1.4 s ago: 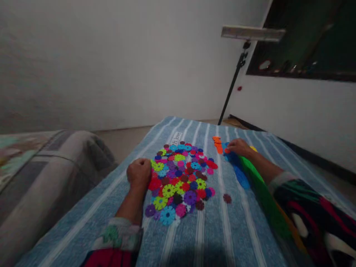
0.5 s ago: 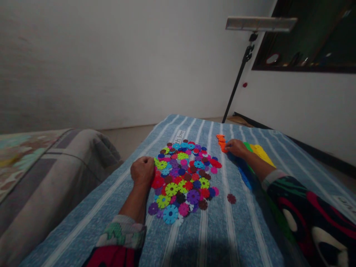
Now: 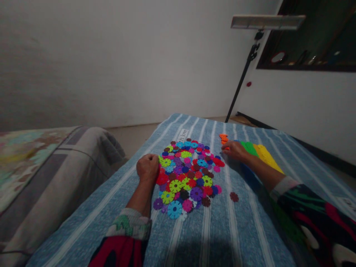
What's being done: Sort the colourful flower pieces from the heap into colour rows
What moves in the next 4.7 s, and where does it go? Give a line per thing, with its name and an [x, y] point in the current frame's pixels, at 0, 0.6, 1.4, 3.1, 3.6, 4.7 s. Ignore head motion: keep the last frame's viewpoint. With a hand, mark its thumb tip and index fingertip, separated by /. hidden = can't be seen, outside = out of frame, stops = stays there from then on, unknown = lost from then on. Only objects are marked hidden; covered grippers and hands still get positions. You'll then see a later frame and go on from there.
right hand: [223, 151]/[221, 151] [205, 165]/[203, 168] [175, 192]/[172, 184] unknown

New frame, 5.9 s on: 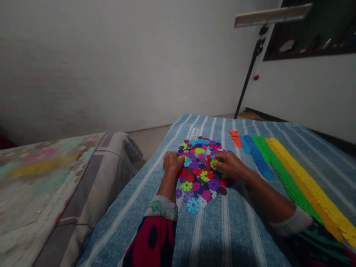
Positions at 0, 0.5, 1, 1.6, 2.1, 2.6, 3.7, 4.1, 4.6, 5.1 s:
lime green flower piece: [214, 164] hidden hidden hidden hidden hidden hidden hidden hidden [231, 171]
lime green flower piece: [182, 159] [183, 158] [184, 157] [183, 156] [185, 155] [187, 155] [190, 158] [191, 157] [191, 156] [194, 157]
left hand: [182, 157]/[180, 156] [183, 157]/[180, 157] [184, 157]/[181, 156] [184, 157]/[180, 156] [186, 156]/[184, 154] [186, 154]/[185, 151] [188, 155]/[187, 153] [189, 156]/[188, 154] [189, 154]/[187, 151] [190, 153]/[189, 152]
right hand: [216, 165]/[215, 168] [224, 174]/[221, 174] [219, 174]/[219, 172] [220, 175]/[218, 171] [218, 177]/[219, 173] [220, 176]/[219, 174] [216, 181]/[217, 177] [216, 180]/[216, 177] [220, 179]/[214, 173] [228, 173]/[223, 164]

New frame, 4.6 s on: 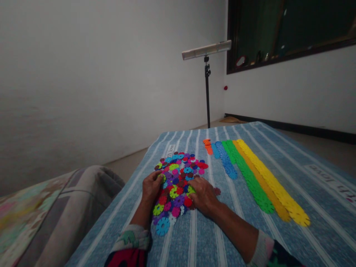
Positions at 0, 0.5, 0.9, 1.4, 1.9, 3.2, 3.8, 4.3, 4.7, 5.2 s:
lime green flower piece: hidden [201, 183] [200, 183] [199, 182] [195, 182] [196, 181] [239, 189] [265, 206] [271, 226] [271, 226]
lime green flower piece: [191, 191] [197, 188] [196, 187] [194, 187] [194, 183] [197, 181] [241, 187] [264, 204] [265, 206] [265, 209]
lime green flower piece: [162, 178] [164, 179] [170, 179] [191, 183] [194, 182] [196, 180] [241, 187] [265, 203] [266, 207] [268, 212]
left hand: [163, 175]/[163, 172] [163, 175]/[164, 172] [172, 175]/[172, 173] [194, 183]/[196, 179] unknown
right hand: [192, 194]/[187, 189] [199, 186]/[195, 178] [199, 184]/[197, 178] [195, 183]/[197, 176] [195, 180]/[191, 177] [198, 180]/[194, 179] [244, 185]/[239, 186] [273, 201]/[264, 203] unknown

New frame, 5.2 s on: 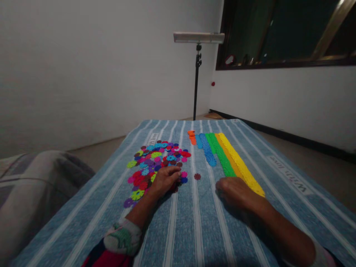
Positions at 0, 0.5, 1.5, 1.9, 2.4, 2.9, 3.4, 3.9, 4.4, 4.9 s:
left hand: [182, 173]/[181, 172] [156, 163]/[155, 163] [150, 183]/[149, 183] [142, 178]/[146, 176] [156, 183]/[155, 184] [159, 191]/[157, 188] [150, 178]/[154, 176] [141, 171]/[143, 165] [148, 171]/[151, 168] [141, 165]/[144, 163]
right hand: [223, 191]/[222, 197] [183, 208]/[183, 215] stops

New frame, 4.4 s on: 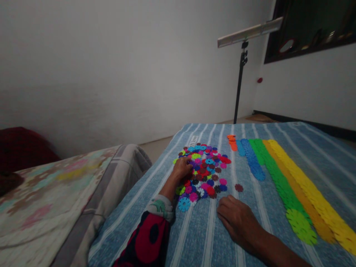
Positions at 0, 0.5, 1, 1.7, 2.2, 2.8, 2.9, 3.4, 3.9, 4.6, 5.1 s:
left hand: [189, 166]/[192, 164] [184, 160]/[186, 158] [192, 165]/[194, 165] [194, 167]/[194, 166] [194, 170]/[193, 165] [194, 162]/[193, 161] stops
right hand: [221, 211]/[223, 222] [221, 210]/[222, 220] [221, 210]/[222, 220] [221, 210]/[222, 218] [221, 210]/[222, 218] [220, 209]/[221, 218] [219, 209]/[221, 217] stops

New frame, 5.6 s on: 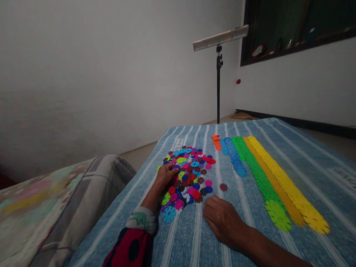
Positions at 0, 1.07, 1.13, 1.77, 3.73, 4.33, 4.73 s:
purple flower piece: [176, 168] [176, 168] [176, 168] [176, 168] [209, 143] stops

